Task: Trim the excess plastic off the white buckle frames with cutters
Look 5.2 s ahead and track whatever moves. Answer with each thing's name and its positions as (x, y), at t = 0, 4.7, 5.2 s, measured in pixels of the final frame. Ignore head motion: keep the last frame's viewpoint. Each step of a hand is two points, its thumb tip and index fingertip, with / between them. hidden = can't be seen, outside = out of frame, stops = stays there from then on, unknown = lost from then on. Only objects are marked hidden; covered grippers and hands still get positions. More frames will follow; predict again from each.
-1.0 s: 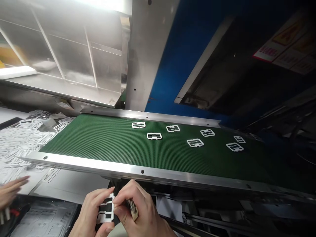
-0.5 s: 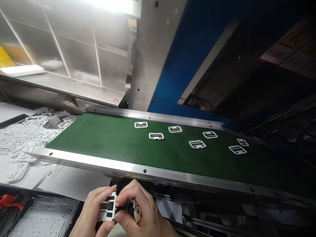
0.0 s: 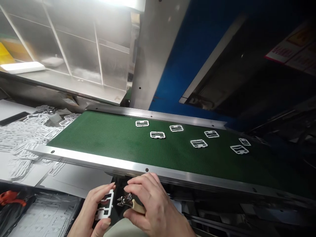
cutters with beige handles: (132, 203) (118, 198) (118, 200)
white plastic buckle frame: (105, 205) (90, 207) (90, 214)
right hand: (124, 216)/(126, 194) (104, 210)/(106, 205) (112, 200)/(108, 206)

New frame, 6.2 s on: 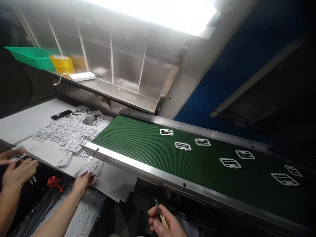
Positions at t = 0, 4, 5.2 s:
cutters with beige handles: (160, 216) (197, 219) outside
white plastic buckle frame: (166, 132) (152, 229) (158, 231)
left hand: (92, 171)/(91, 171) (167, 222)/(167, 222) outside/(164, 206)
right hand: (154, 218)/(148, 214) (178, 215)/(177, 216) outside

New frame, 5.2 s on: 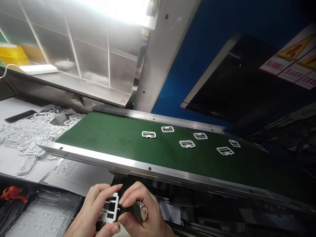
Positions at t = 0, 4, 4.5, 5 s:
cutters with beige handles: (142, 211) (117, 210) (119, 200) (110, 203)
white plastic buckle frame: (110, 208) hidden hidden (88, 208)
right hand: (118, 216)/(123, 206) (110, 214)/(124, 210) (103, 215)/(104, 204) (96, 207)/(98, 203)

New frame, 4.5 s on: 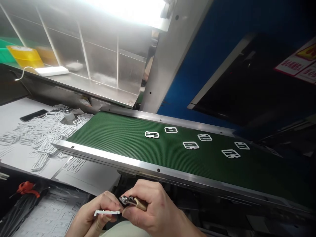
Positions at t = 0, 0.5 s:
cutters with beige handles: (133, 201) (124, 205)
right hand: (120, 216)/(119, 205) (111, 208)/(113, 204)

